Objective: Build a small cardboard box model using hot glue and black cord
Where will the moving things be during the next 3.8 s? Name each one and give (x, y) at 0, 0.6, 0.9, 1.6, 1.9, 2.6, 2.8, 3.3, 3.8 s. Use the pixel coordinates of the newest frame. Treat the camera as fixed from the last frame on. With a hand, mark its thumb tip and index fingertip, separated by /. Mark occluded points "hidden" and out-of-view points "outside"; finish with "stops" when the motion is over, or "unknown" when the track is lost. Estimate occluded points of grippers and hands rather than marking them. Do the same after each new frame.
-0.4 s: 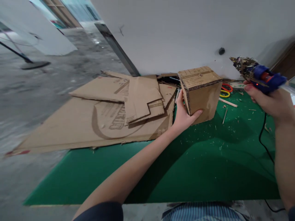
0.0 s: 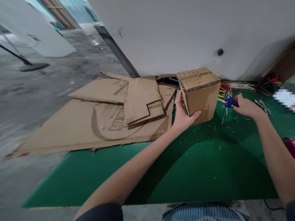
blue hot glue gun: (230, 100) (221, 101) stops
right hand: (232, 107)/(234, 101) (212, 99)/(211, 73) (211, 100)/(204, 75) (210, 104)/(204, 80) (212, 102)/(207, 79) (210, 99)/(201, 82) (210, 100)/(200, 82) (209, 100)/(200, 81) (210, 100)/(200, 84)

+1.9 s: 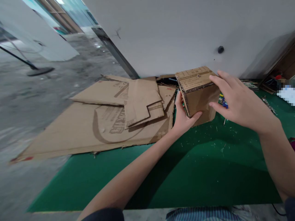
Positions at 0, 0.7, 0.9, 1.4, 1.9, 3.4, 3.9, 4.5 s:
small cardboard box model: (198, 95) (197, 96) (197, 96) (197, 96) (196, 96) (208, 105) (211, 109) (209, 109)
left hand: (201, 114)/(182, 92) (201, 114)/(181, 91) (201, 115)/(181, 91) (201, 114)/(181, 91) (201, 115)/(181, 91) (196, 112)/(185, 97) (203, 108)/(207, 92) (204, 103)/(206, 96)
right hand: (213, 103)/(206, 78) (211, 100)/(200, 82) (210, 100)/(200, 82) (210, 101)/(199, 81) (210, 101)/(200, 85) (220, 96)/(214, 89) (223, 98)/(212, 92) (221, 98)/(212, 94)

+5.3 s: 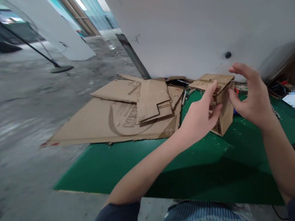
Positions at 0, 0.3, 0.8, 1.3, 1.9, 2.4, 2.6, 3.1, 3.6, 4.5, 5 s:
small cardboard box model: (219, 103) (222, 105) (218, 105) (213, 102) (209, 101) (210, 101) (210, 101) (209, 101) (206, 97) (201, 97) (199, 103)
left hand: (219, 107)/(220, 82) (214, 111)/(220, 82) (200, 98)/(213, 80) (197, 100)/(213, 89) (210, 113)/(212, 89) (208, 109)/(213, 88) (208, 109)/(213, 87) (207, 111)/(212, 88) (185, 78)/(193, 80) (197, 89)/(205, 84) (195, 87)/(206, 78)
right hand: (231, 89)/(222, 67) (232, 88)/(223, 86) (228, 96)/(231, 95) (223, 94)/(223, 91) (226, 94)/(213, 95) (220, 95)/(210, 95) (221, 95)/(210, 95) (222, 95)/(209, 95) (225, 92)/(214, 86) (221, 101)/(214, 80) (211, 102)/(210, 90)

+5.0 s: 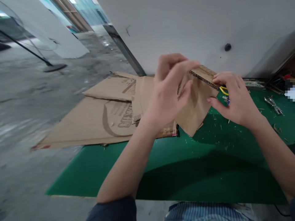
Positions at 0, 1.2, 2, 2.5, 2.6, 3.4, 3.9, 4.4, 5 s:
small cardboard box model: (196, 99) (195, 110) (197, 112) (206, 112) (204, 114) (195, 114) (198, 114) (198, 113) (192, 108)
blue hot glue gun: (228, 101) (228, 101) (228, 101) (228, 101) (228, 101) (228, 101) (228, 101) (228, 101) (235, 106)
left hand: (191, 81)/(203, 70) (200, 89)/(201, 92) (152, 67)/(143, 79) (151, 68)/(141, 74) (154, 60)/(143, 60) (200, 125)/(196, 104) (191, 116)/(199, 96) (192, 105)/(199, 88) (188, 94)/(195, 82)
right hand: (210, 99)/(208, 84) (208, 108)/(199, 94) (221, 112)/(216, 104) (233, 106)/(222, 94) (229, 107)/(216, 96) (219, 107)/(210, 105) (239, 77)/(240, 83) (229, 84)/(229, 87) (245, 111)/(243, 109)

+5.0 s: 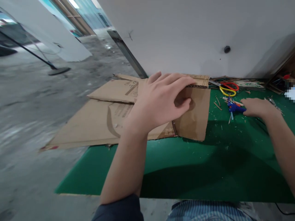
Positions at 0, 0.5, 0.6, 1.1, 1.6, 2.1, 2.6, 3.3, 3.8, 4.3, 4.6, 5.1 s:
blue hot glue gun: (235, 107) (238, 99) (245, 91) (254, 71) (259, 81) (252, 84) (250, 84) (254, 83) (255, 83) (256, 83) (257, 82) (251, 84)
flat wooden craft stick: (239, 104) (232, 89) (231, 87) (224, 116) (225, 137) stops
left hand: (189, 96)/(196, 85) (195, 100)/(201, 86) (197, 99)/(202, 86) (197, 100)/(201, 85) (197, 98)/(198, 83) (198, 100)/(201, 85) (198, 99)/(202, 84) (197, 99)/(203, 84) (198, 100)/(202, 85) (197, 98)/(201, 85) (198, 98)/(198, 85) (197, 99)/(203, 84)
right hand: (245, 112)/(243, 109) (241, 104)/(243, 102) (241, 97)/(246, 92) (249, 88)/(254, 89) (250, 101)/(261, 105) (242, 101)/(249, 107) (241, 102)/(244, 106) (243, 101)/(245, 104) (245, 101)/(250, 105) (246, 102)/(252, 106) (246, 101)/(251, 105) (241, 103)/(245, 106)

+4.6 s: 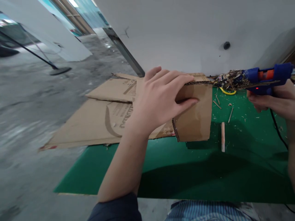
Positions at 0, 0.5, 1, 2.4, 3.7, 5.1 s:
small cardboard box model: (194, 109) (194, 109) (195, 109) (191, 107) (193, 110) (204, 100)
blue hot glue gun: (257, 79) (251, 81) (249, 83) (230, 104) hidden hidden
left hand: (195, 96)/(195, 82) (194, 97)/(200, 81) (195, 97)/(200, 81) (191, 94)/(188, 80) (190, 90)/(191, 56) (191, 89)/(185, 57)
right hand: (245, 99)/(251, 103) (240, 101)/(244, 104) (239, 101)/(250, 108) (227, 136)/(218, 132) (205, 101)/(202, 98) (219, 90)/(213, 84)

